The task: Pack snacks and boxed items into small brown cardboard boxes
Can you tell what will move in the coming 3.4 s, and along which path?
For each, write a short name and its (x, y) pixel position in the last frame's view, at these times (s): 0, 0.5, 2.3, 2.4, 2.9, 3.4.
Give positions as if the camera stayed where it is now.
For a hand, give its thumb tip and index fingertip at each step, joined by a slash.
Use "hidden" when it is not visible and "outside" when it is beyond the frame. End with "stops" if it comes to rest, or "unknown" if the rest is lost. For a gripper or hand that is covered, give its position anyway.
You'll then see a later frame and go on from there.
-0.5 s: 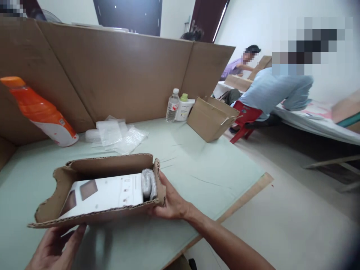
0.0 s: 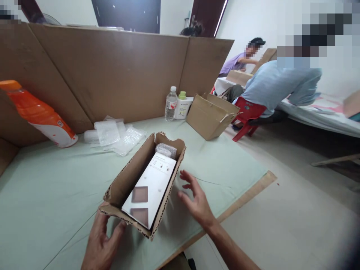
cardboard box with white carton and bubble wrap: (146, 186) (191, 194) (232, 144) stops
left hand: (122, 217)/(117, 210) (172, 266)/(174, 226) (149, 251)/(158, 238) (129, 243)/(139, 229) outside outside
right hand: (178, 190)/(181, 171) (200, 248)/(221, 212) (216, 197)/(215, 188) (175, 211)/(172, 200) (128, 237)/(115, 232) unknown

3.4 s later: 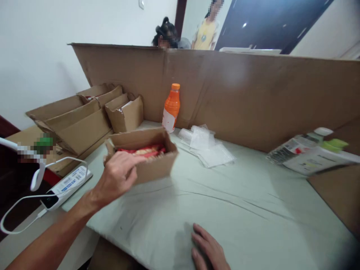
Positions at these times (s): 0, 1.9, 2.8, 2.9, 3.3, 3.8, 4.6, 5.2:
cardboard box with red snack packets: (141, 156) hidden (179, 155) stops
clear bubble wrap strip: (216, 155) (225, 162) (208, 232) (208, 235) (212, 232) (208, 221) (206, 214) (208, 219)

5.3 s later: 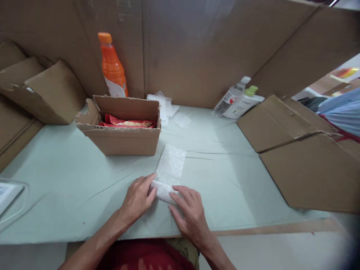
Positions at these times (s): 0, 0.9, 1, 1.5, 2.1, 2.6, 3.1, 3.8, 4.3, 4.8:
cardboard box with red snack packets: (124, 127) (124, 127) (124, 127) (124, 127) (124, 127) (124, 127) (124, 126) (117, 126) (118, 123) (133, 127)
clear bubble wrap strip: (168, 176) (164, 183) (163, 188) (165, 179) (163, 192) (162, 188) (202, 119) (127, 134) (117, 125) (151, 152)
left hand: (152, 186)/(156, 175) (153, 199)/(160, 184) (151, 197)/(159, 183) (146, 186)/(142, 171) (154, 197)/(162, 185) (150, 194)/(155, 179) (104, 140)/(109, 135) (103, 147)/(109, 144) (98, 151)/(84, 134) (111, 143)/(104, 134)
right hand: (173, 200)/(169, 193) (171, 198)/(167, 191) (173, 199)/(169, 191) (173, 190)/(170, 184) (167, 202)/(168, 180) (171, 191)/(169, 187) (205, 128)/(216, 114) (138, 132)/(129, 133) (153, 118)/(140, 115) (159, 146)/(159, 134)

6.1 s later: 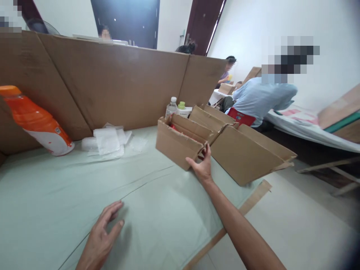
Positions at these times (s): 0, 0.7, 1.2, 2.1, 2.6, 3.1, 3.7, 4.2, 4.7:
cardboard box with red snack packets: (183, 141) (190, 130) stops
cardboard box with white carton: outside outside outside outside outside outside (47, 204) (60, 188) (60, 190)
clear bubble wrap strip: (107, 140) (107, 140) (107, 140) (107, 140) (107, 140) (107, 140) (107, 140) (107, 140) (109, 128)
left hand: (121, 217)/(120, 204) (118, 217)/(120, 210) (119, 218)/(126, 204) outside outside unknown
right hand: (186, 157)/(206, 143) (188, 157)/(190, 151) (164, 155)/(169, 145) (143, 178)/(141, 170) (142, 178)/(140, 171) (124, 194)/(121, 185) (114, 199)/(104, 185) (114, 152)/(109, 144) (121, 123)/(120, 123)

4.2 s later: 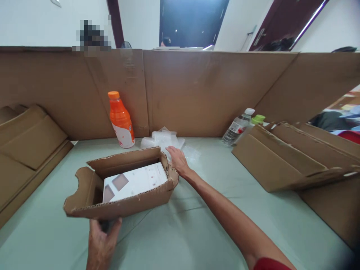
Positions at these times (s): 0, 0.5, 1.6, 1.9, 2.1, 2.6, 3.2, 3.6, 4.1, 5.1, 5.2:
cardboard box with white carton: (127, 186) (126, 187) (122, 197) stops
clear bubble wrap strip: (163, 141) (172, 138) outside (192, 262) (191, 254) (187, 253) outside outside outside outside outside
left hand: (118, 214)/(105, 205) (118, 213)/(105, 205) outside outside (170, 263)/outside outside outside outside/(170, 249) outside/(164, 256) outside outside/(140, 269)
right hand: (166, 161)/(163, 151) (186, 135)/(182, 134) outside outside outside outside outside outside outside outside outside

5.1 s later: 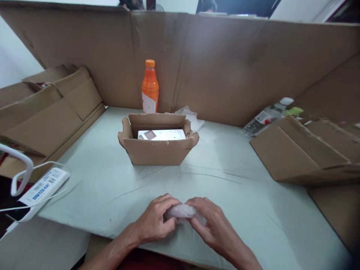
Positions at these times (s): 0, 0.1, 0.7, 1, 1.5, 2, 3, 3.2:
cardboard box with white carton: (159, 140) (159, 140) (160, 142) (156, 141) (158, 142) (158, 141) (167, 175) (192, 177)
clear bubble wrap strip: (181, 211) (186, 200) (133, 121) (131, 134) (132, 137) (135, 139) (146, 170) (172, 170)
left hand: (170, 217)/(180, 207) (159, 202)/(163, 188) (140, 162)/(129, 147) (139, 161)/(129, 148) (134, 159)/(129, 148) (133, 158)/(129, 149) (142, 189)/(139, 178) (166, 189)/(160, 173)
right hand: (193, 212)/(186, 209) (201, 202)/(196, 198) (148, 118)/(137, 121) (140, 131)/(126, 139) (141, 126)/(134, 132) (181, 158)/(183, 148) (192, 220)/(218, 174) (216, 224)/(246, 185)

